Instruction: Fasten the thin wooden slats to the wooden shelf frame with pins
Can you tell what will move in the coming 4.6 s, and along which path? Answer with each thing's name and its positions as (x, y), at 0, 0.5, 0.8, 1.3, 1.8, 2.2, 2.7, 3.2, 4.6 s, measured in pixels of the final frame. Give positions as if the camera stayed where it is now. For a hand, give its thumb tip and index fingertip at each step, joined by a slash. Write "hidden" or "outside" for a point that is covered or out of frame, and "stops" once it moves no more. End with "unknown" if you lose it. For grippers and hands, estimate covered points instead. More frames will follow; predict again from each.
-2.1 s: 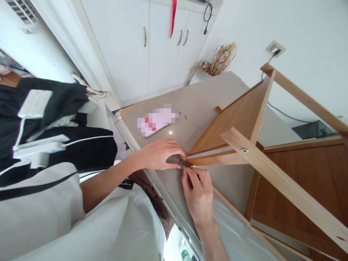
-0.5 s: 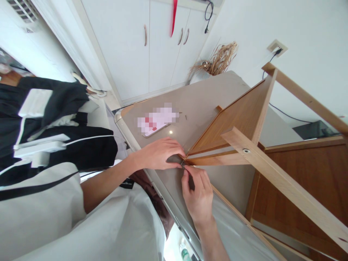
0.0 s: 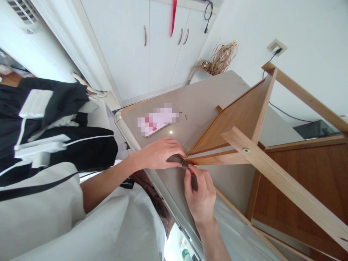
right hand: (189, 173)/(189, 166) (192, 174)/(191, 175) (190, 174)/(188, 171) stops

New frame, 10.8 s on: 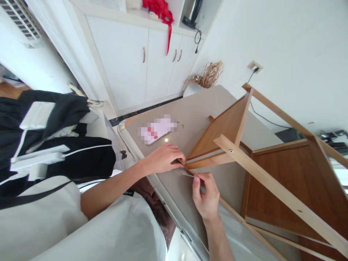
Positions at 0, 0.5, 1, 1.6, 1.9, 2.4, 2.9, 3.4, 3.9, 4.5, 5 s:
small L-shaped metal hex key: (188, 175) (194, 208) outside (225, 225) (227, 224) hidden hidden hidden hidden hidden hidden
small metal screw: (183, 125) (183, 125) (183, 125) (189, 119) (190, 122) (245, 63) (292, 176) (275, 132) (261, 111) outside (253, 197)
left hand: (183, 166)/(182, 164) (181, 163)/(181, 163) (181, 162)/(184, 159) (188, 126)/(189, 121) (188, 126)/(189, 123) (238, 68)/(226, 72) (275, 168)/(267, 167) (262, 131)/(257, 129) (251, 111)/(247, 110) (305, 252)/(306, 253) (247, 194)/(251, 196)
right hand: (197, 179)/(195, 180) (202, 218)/(198, 213) outside (238, 236)/(230, 225) (242, 237)/(234, 228) (268, 255)/(260, 237) (277, 245)/(277, 234) (275, 217)/(265, 207) (265, 199)/(257, 191) (287, 242)/(271, 227) (247, 208)/(245, 204)

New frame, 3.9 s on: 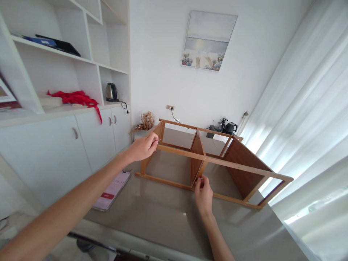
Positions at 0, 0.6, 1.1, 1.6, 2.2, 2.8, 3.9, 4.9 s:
small L-shaped metal hex key: hidden hidden hidden hidden (289, 168) (293, 171) (288, 176) (287, 178)
small metal screw: (159, 140) (220, 188) (199, 183) hidden hidden hidden (277, 175) (278, 174)
left hand: (157, 142)/(157, 142) (215, 189)/(217, 189) (196, 185)/(198, 183) (200, 193)/(201, 192) (277, 182)/(276, 181) (270, 185)/(277, 189) (273, 176)/(275, 179) (280, 177)/(278, 180)
right hand: (199, 178)/(198, 178) (218, 193)/(213, 193) (202, 194)/(200, 192) (209, 193)/(208, 193) (300, 164)/(294, 163) (296, 166)/(287, 167) (286, 167)/(283, 173) (285, 167)/(284, 173)

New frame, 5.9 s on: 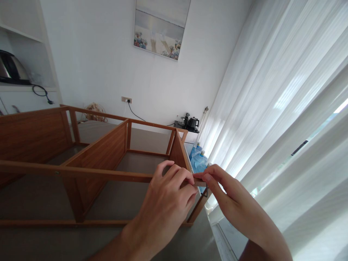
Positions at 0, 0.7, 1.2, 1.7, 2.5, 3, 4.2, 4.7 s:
small L-shaped metal hex key: (206, 192) (206, 193) (205, 192) (201, 184) (201, 188) (198, 191) stops
left hand: (194, 186)/(195, 195) (191, 184)/(192, 188) (191, 185)/(193, 188) (192, 186)/(194, 189) (190, 190)/(194, 185) (190, 187)/(191, 190) (200, 197)/(189, 182) (201, 197)/(196, 179)
right hand: (204, 173)/(202, 184) (204, 176)/(200, 184) (202, 175)/(200, 183) (199, 170)/(196, 176) (210, 178)/(208, 182) (207, 180)/(204, 186) (208, 184)/(205, 187) (209, 183)/(206, 187)

